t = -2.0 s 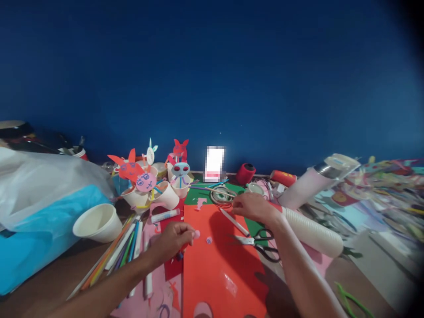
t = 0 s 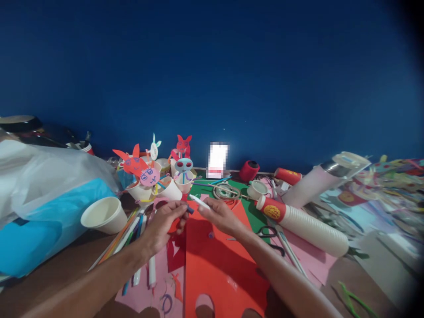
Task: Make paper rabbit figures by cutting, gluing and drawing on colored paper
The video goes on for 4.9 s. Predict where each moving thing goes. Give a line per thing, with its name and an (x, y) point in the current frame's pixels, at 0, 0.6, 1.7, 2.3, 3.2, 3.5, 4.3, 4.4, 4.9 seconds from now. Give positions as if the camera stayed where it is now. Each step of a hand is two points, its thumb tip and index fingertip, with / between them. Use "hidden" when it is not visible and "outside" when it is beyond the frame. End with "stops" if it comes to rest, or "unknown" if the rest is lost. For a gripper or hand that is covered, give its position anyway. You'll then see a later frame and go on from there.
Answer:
white marker pen: (201, 203) (197, 206) (198, 209) (188, 208) (209, 212) stops
dark blue marker cap: (189, 209) (185, 202) (187, 206) (189, 207) (193, 208) (193, 208) (193, 208) (193, 208) hidden
white glue stick: hidden hidden hidden hidden (199, 225) (204, 229) (195, 216) stops
red paper oval cutout: (174, 225) (171, 218) hidden (162, 210) hidden hidden hidden hidden hidden
left hand: (188, 207)/(187, 210) (184, 201)/(182, 203) (186, 206)/(187, 206) (174, 193)/(176, 197) (196, 216)/(197, 218) (201, 233)/(196, 239) (193, 214)/(193, 216) stops
right hand: (200, 208)/(201, 215) (204, 205)/(210, 218) (201, 210)/(207, 221) (188, 213)/(186, 210) (210, 214)/(204, 217) (208, 222)/(203, 226) (219, 210)/(220, 206) (208, 220)/(210, 215) (201, 221)/(201, 238)

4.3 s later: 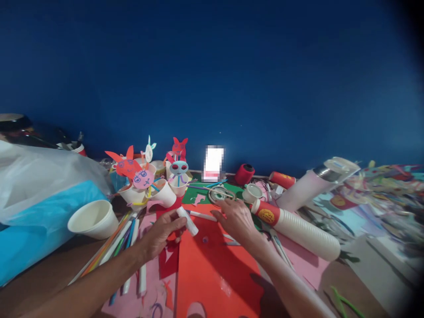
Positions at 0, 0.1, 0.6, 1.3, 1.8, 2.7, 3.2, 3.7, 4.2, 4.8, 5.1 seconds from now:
white glue stick: (187, 221) (187, 221) (186, 221) (186, 217) (186, 217) (186, 218) (214, 203) (201, 219) (197, 223) stops
red paper oval cutout: hidden hidden hidden (172, 232) (173, 233) (174, 234) (175, 233) (172, 235) (172, 240) stops
left hand: (187, 218)/(187, 220) (187, 218)/(187, 220) (187, 218)/(186, 220) (186, 216)/(187, 216) (186, 217)/(188, 217) (187, 218)/(190, 216) (186, 220)/(193, 214) (186, 225)/(193, 212) (184, 232)/(194, 212) stops
right hand: (214, 213)/(214, 210) (202, 225)/(205, 219) (195, 226)/(194, 243) (196, 225)/(196, 235) (197, 224)/(198, 234) (199, 219)/(193, 230) (220, 201)/(218, 199) (203, 223)/(200, 215) (201, 228)/(193, 221) stops

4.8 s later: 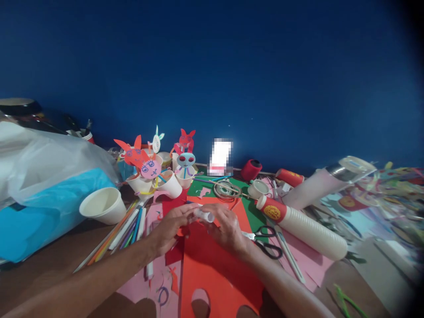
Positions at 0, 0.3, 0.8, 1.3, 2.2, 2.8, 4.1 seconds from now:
white glue stick: (203, 215) (203, 215) (202, 216) (202, 217) (212, 205) (217, 199) (218, 200)
left hand: (193, 223)/(201, 204) (192, 222)/(200, 204) (192, 220)/(199, 204) (196, 222)/(204, 206) (201, 216)/(205, 211) (196, 211)/(201, 214) (195, 210)/(198, 213)
right hand: (206, 220)/(200, 213) (205, 220)/(199, 211) (204, 222)/(198, 213) (205, 222)/(200, 214) (213, 207)/(213, 204) (220, 198)/(220, 197) (223, 197)/(219, 196)

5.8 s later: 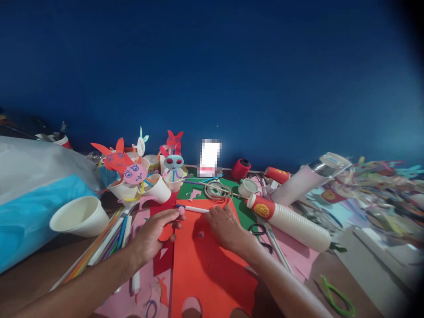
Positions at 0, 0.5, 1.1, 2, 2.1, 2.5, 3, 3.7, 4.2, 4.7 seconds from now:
small pink paper eye: (182, 211) (186, 217) (188, 220) (180, 237) (178, 238) (181, 235) (188, 225) stops
red paper oval cutout: (166, 232) (167, 240) (170, 244) (171, 233) (172, 233) (179, 230) (187, 225) stops
left hand: (181, 213)/(183, 213) (184, 219)/(186, 220) (187, 223)/(189, 224) (174, 207)/(186, 202) (175, 211)/(188, 205) (176, 209)/(188, 208) (186, 218)/(189, 216) (188, 222)/(192, 222) stops
right hand: (214, 224)/(209, 220) (198, 220)/(192, 219) (195, 224)/(191, 223) (184, 230)/(185, 234) (180, 233)/(182, 238) (183, 228)/(186, 235) (190, 219)/(192, 225) (195, 217)/(193, 223) stops

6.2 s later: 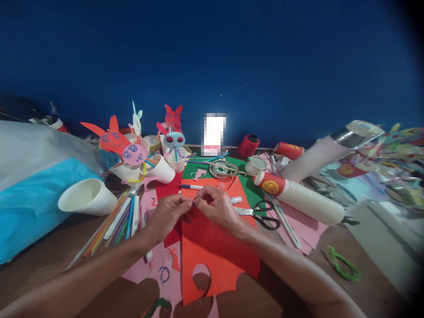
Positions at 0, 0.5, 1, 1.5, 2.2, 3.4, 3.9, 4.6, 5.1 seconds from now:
small pink paper eye: (193, 202) (191, 201) (194, 198) (192, 197) (194, 196) (193, 198) (195, 199) (198, 193) (194, 199)
red paper oval cutout: (192, 208) (190, 206) (194, 201) (193, 198) (195, 198) (193, 204) (194, 204) (197, 197) hidden
left hand: (194, 203)/(194, 207) (192, 200)/(192, 204) (190, 197)/(191, 200) (192, 199)/(191, 204) (190, 198)/(192, 202) (194, 204)/(194, 207) (194, 203)/(193, 207) (191, 198)/(195, 197) (194, 201)/(191, 203)
right hand: (200, 199)/(198, 203) (196, 198)/(196, 201) (197, 194)/(200, 199) (205, 182)/(203, 189) (200, 188)/(203, 195) (199, 197)/(198, 198) (200, 198)/(201, 201) (202, 191)/(205, 196) (197, 197)/(201, 201)

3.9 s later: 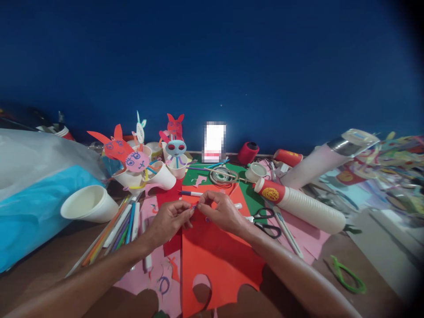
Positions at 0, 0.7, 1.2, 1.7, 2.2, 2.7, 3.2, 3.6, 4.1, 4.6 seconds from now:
white glue stick: (237, 206) (237, 206) (237, 206) (237, 206) (237, 206) (237, 206) (221, 207) (219, 203) stops
black-handled scissors: (256, 220) (256, 220) (256, 220) (256, 220) (256, 220) (250, 218) (236, 225) (243, 226) (248, 234) (179, 216)
small pink paper eye: (196, 206) (199, 200) (195, 206) (190, 202) (187, 201) (186, 198) (183, 196) (183, 196) (181, 195) (180, 194)
left hand: (195, 210)/(194, 214) (192, 205)/(196, 204) (194, 208)/(192, 210) (190, 204)/(187, 207) (186, 201)/(184, 203) (186, 200)/(184, 203) (184, 198)/(183, 200) (184, 199)/(183, 201) (181, 197)/(180, 197) (181, 196)/(179, 195)
right hand: (201, 205)/(201, 208) (203, 198)/(205, 203) (198, 204)/(201, 208) (219, 178)/(218, 180) (239, 199)/(238, 203) (251, 226)/(247, 215) (240, 230)/(237, 225) (257, 231)/(244, 219) (264, 242)/(249, 229) (202, 231)/(191, 215)

